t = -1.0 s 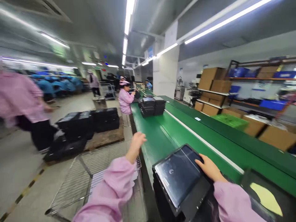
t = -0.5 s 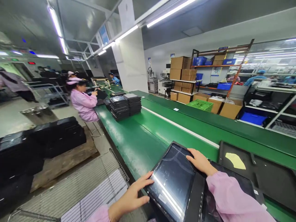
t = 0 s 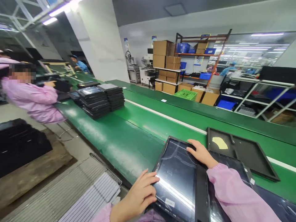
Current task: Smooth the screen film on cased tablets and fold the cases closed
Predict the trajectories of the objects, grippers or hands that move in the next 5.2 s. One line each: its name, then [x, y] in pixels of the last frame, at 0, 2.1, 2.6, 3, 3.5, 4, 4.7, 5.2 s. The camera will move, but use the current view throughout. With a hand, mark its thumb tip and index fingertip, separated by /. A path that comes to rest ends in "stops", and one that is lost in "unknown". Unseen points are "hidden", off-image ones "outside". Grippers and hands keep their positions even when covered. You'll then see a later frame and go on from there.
clear screen film: [176, 179] hidden hidden hidden [190, 167] [196, 157] stops
clear screen film: [227, 188] [227, 188] [227, 188] [227, 188] [227, 188] [221, 198] [236, 212] outside

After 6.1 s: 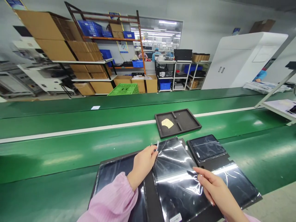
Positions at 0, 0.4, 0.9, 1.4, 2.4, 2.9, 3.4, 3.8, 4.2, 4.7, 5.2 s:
black tablet with grey edge: [116, 183] [116, 183] [116, 183] [116, 183] [112, 184] [106, 182] [140, 197] outside outside [127, 207] [134, 183]
black tablet with grey edge: [178, 179] [178, 179] [178, 179] [178, 179] hidden hidden [152, 163] [135, 206] outside [123, 177] [149, 175]
left hand: [155, 152]/[157, 149] [155, 153]/[157, 150] [155, 154]/[156, 151] [174, 221]/[177, 202] outside/[111, 189] [97, 220]/[91, 186] outside/[107, 197] outside/[113, 220] outside [96, 202]/[107, 184] [130, 169]/[139, 167]
right hand: [197, 175]/[192, 170] [196, 174]/[192, 170] [196, 175]/[191, 171] [199, 164]/[197, 163] unknown

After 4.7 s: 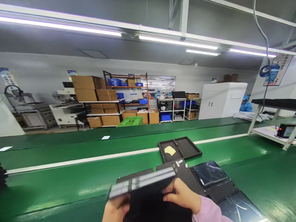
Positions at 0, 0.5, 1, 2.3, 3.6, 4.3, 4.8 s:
black tablet with grey edge: [146, 200] [148, 184] [150, 186] [145, 189] [145, 188] [148, 194] [147, 189]
black tablet with grey edge: [142, 178] [159, 180] [161, 185] [153, 190] [153, 190] [162, 197] [161, 192]
left hand: [131, 187]/[131, 185] [144, 178]/[149, 182] [144, 180]/[137, 177] [144, 157]/[145, 153] [145, 165]/[144, 153] [152, 165]/[152, 153] [152, 165]/[152, 153]
right hand: [162, 201]/[159, 190] [157, 173]/[157, 169] [148, 156]/[145, 152] [145, 157]/[144, 155] [146, 166]/[144, 154] [156, 186]/[151, 165] [162, 207]/[152, 176]

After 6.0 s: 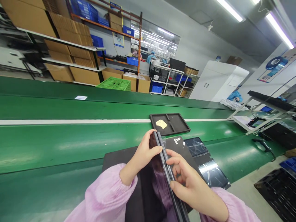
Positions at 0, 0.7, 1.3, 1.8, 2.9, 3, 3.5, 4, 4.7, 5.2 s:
black tablet with grey edge: [161, 182] [160, 181] [159, 185] [159, 189] [167, 190] [166, 190] [165, 191] [164, 188] [166, 189] [167, 189]
black tablet with grey edge: [173, 179] [175, 175] [184, 177] [178, 183] [199, 175] stops
clear screen film: hidden hidden hidden [178, 183] [199, 175] stops
left hand: [160, 146]/[156, 131] [159, 149]/[153, 133] [162, 152]/[154, 134] [160, 157]/[152, 136] [168, 156]/[161, 135] [168, 156]/[161, 135] [167, 155]/[160, 135] [164, 149]/[159, 133] [164, 149]/[159, 133] [166, 153]/[160, 134]
right hand: [174, 185]/[167, 168] outside/[168, 165] [185, 216]/[171, 166] [185, 173]/[179, 164] [183, 209]/[183, 211] [184, 209]/[184, 212] [181, 208]/[182, 211] [178, 189]/[180, 195] [184, 197]/[185, 199] [191, 207]/[192, 211]

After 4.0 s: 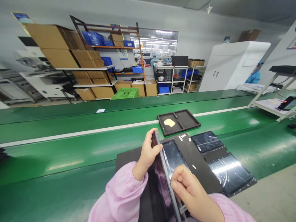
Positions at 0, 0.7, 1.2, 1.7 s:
right hand: [172, 180]/[175, 186] [178, 187]/[177, 188] [185, 196]/[183, 199] [186, 195]/[186, 199]

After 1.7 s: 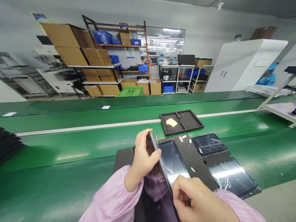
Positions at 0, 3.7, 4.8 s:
black tablet with grey edge: [157, 182] [134, 159] [155, 178]
left hand: [157, 148]/[152, 131] [130, 139]/[123, 139] [143, 137]/[139, 132]
right hand: [181, 199]/[179, 203] [174, 122]/[173, 123] [167, 179]/[158, 177]

